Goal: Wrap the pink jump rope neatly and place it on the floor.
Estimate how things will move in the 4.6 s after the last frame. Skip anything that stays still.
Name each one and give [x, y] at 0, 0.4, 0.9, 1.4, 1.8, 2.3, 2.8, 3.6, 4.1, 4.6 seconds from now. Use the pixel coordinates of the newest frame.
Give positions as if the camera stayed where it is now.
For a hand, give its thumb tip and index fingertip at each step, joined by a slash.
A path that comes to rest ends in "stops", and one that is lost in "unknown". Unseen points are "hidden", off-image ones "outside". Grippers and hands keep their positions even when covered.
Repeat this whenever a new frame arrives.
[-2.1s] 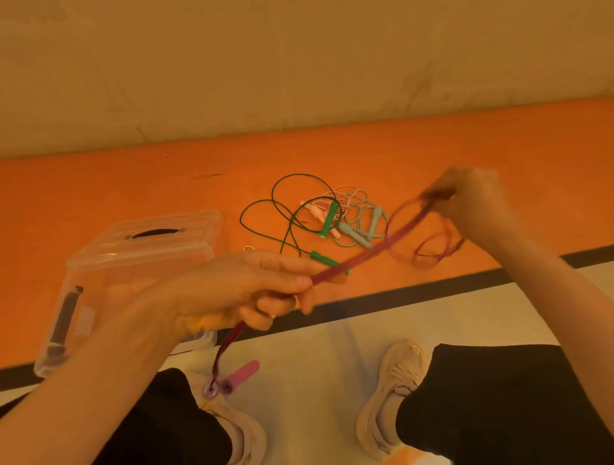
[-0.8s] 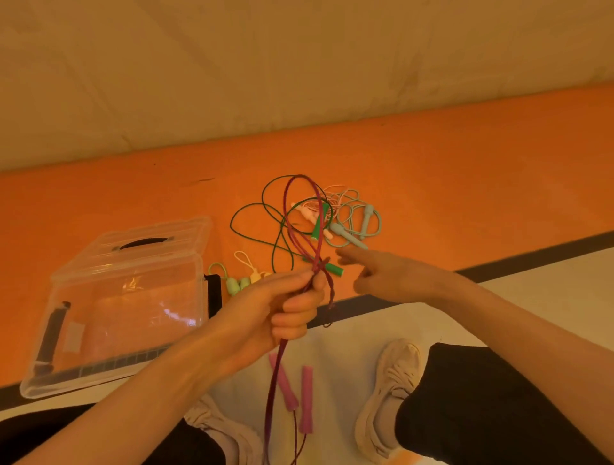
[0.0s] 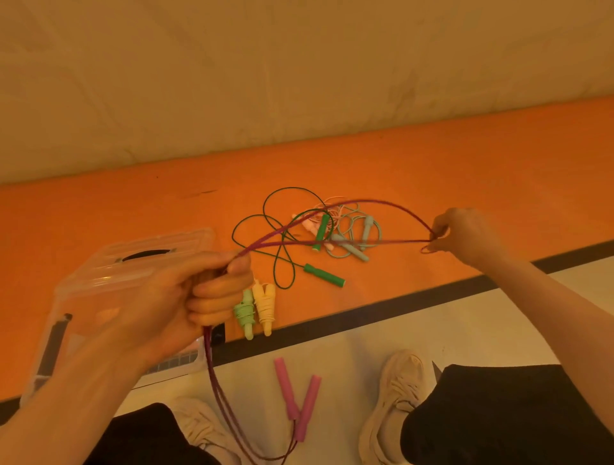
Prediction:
pink jump rope: [301, 407] [304, 406] [310, 406] [308, 404] [307, 399] [347, 355] [337, 339] [322, 297] [289, 285] [307, 259]
left hand: [241, 256]/[246, 268] [257, 276]/[259, 299] [277, 289]/[270, 317] [279, 254]/[286, 276] [356, 233]/[372, 248] [326, 210]/[383, 278] [363, 222]/[383, 220] [377, 259]/[382, 255] [346, 257]/[336, 263] [301, 257]/[318, 235]
right hand: [428, 247]/[435, 241] [449, 227]/[445, 224] [466, 217]/[464, 213] [486, 241]/[504, 225] [347, 358]/[317, 322] [424, 166]/[406, 187] [445, 165]/[401, 163] [447, 132]/[439, 139] [452, 148]/[457, 155] [446, 207]/[450, 235]

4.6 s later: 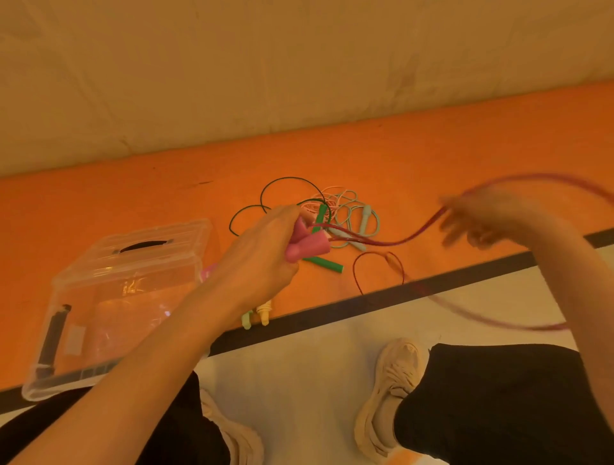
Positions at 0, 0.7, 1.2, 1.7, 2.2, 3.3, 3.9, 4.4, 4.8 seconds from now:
pink jump rope: [297, 247] [288, 257] [265, 243] [263, 229] [265, 222] [286, 218] [295, 223] [294, 214] [299, 211]
left hand: [291, 246]/[309, 224] [277, 268]/[296, 234] [278, 267]/[256, 250] [283, 250]/[247, 242] [279, 241]/[258, 228] [299, 234]/[281, 240] [312, 238]/[288, 225] [316, 237]/[290, 238] [314, 227]/[287, 230]
right hand: [440, 195]/[444, 223] [329, 257]/[321, 253] [328, 236]/[317, 240] [313, 210]/[307, 202] [315, 202]/[304, 194] [339, 189]/[314, 185] [305, 188]/[294, 197] [318, 175]/[308, 184] [325, 169]/[315, 177]

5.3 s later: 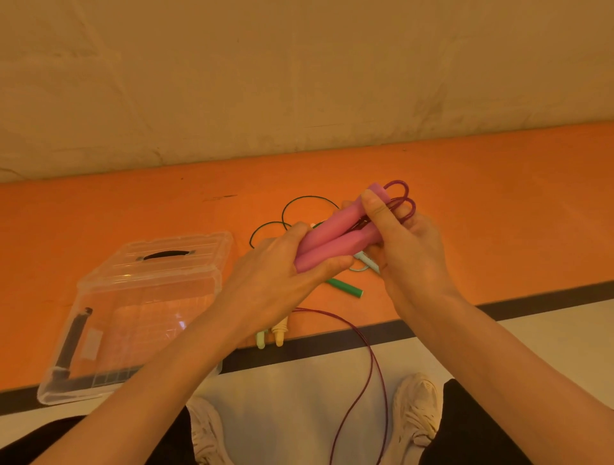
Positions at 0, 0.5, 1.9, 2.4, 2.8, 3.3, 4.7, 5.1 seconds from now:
pink jump rope: [336, 239] [330, 216] [327, 234] [330, 233] [340, 266] [340, 262] [348, 259] [352, 263]
left hand: [354, 258]/[322, 250] [341, 234]/[311, 248] [343, 255]/[319, 269] [340, 254]/[317, 273] [362, 313]/[330, 284] [358, 301]/[340, 273] [361, 291]/[341, 263] [353, 312]/[344, 275]
right hand: [368, 198]/[354, 208] [322, 263]/[307, 241] [358, 232]/[340, 221] [353, 220]/[365, 214] [361, 218]/[365, 216] [366, 216]/[378, 213] [369, 213]/[374, 213] [371, 210]/[381, 212]

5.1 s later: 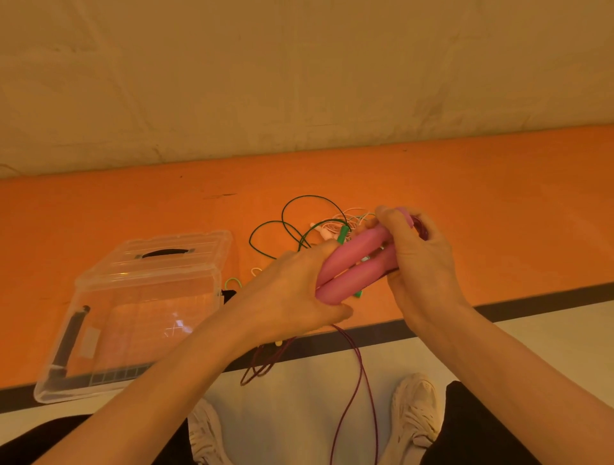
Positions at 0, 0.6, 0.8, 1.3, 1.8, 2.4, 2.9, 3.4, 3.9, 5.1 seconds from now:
pink jump rope: [355, 262] [351, 258] [338, 240] [325, 255] [324, 254] [323, 267] [331, 274] [333, 255] [343, 263] [347, 257]
left hand: [356, 311]/[347, 274] [346, 298]/[342, 275] [329, 285]/[332, 263] [318, 297]/[321, 267] [308, 287]/[296, 257] [332, 306]/[289, 270] [347, 299]/[307, 278] [347, 273]/[318, 277] [362, 290]/[336, 287] [370, 285]/[349, 272]
right hand: [374, 209]/[384, 211] [372, 197]/[373, 207] [396, 188]/[365, 196] [389, 244]/[375, 217] [385, 231]/[372, 218] [376, 266]/[359, 249] [380, 267]/[375, 263] [380, 233]/[375, 231] [396, 245]/[383, 240] [372, 218]/[363, 210]

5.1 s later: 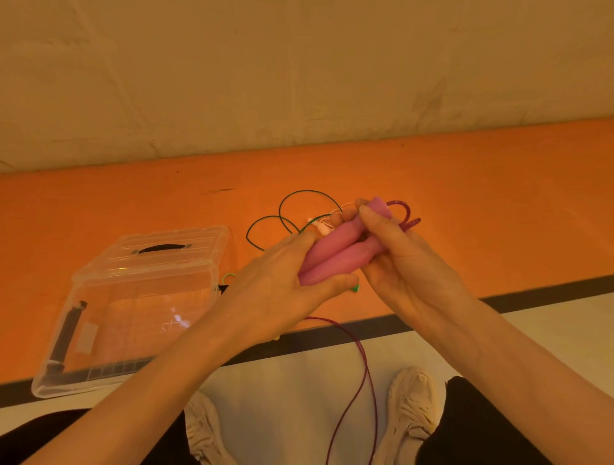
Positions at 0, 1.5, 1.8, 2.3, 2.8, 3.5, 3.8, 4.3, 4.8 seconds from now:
pink jump rope: [341, 249] [332, 223] [304, 229] [320, 250] [322, 257] [351, 286] [352, 292] [357, 286] [316, 235]
left hand: [364, 277]/[342, 264] [343, 240]/[338, 238] [320, 250]/[300, 229] [324, 245]/[337, 261] [350, 303]/[342, 252] [352, 309]/[344, 255] [352, 319]/[334, 214] [353, 316]/[348, 265] [317, 267]/[304, 222]
right hand: [365, 210]/[357, 203] [273, 331]/[262, 284] [289, 311]/[289, 318] [322, 269]/[319, 278] [321, 275]/[328, 290] [351, 211]/[350, 227] [342, 226]/[344, 228] [334, 232]/[331, 231] [307, 262]/[309, 283]

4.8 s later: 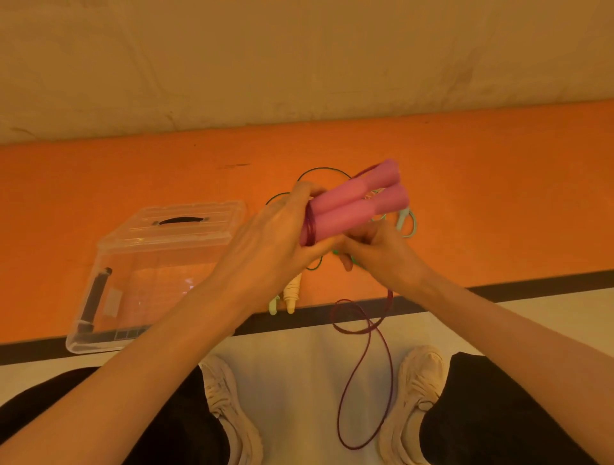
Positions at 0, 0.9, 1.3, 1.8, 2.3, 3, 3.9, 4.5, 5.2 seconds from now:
pink jump rope: [343, 207] [340, 206] [342, 210] [345, 217] [289, 182] [330, 227] [341, 256] [364, 277] [342, 268]
left hand: [344, 239]/[332, 193] [351, 244]/[313, 203] [357, 241]/[327, 197] [354, 254]/[327, 204] [300, 202]/[268, 175] [344, 265]/[311, 221] [346, 276]/[316, 245] [376, 302]/[368, 206] [341, 297]/[338, 249]
right hand: [331, 236]/[333, 256] [341, 216]/[339, 269] [343, 221]/[354, 267] [338, 229]/[351, 274] [344, 267]/[350, 286] [378, 206]/[372, 228] [405, 156]/[401, 169] [354, 173]/[355, 184] [370, 180]/[361, 182]

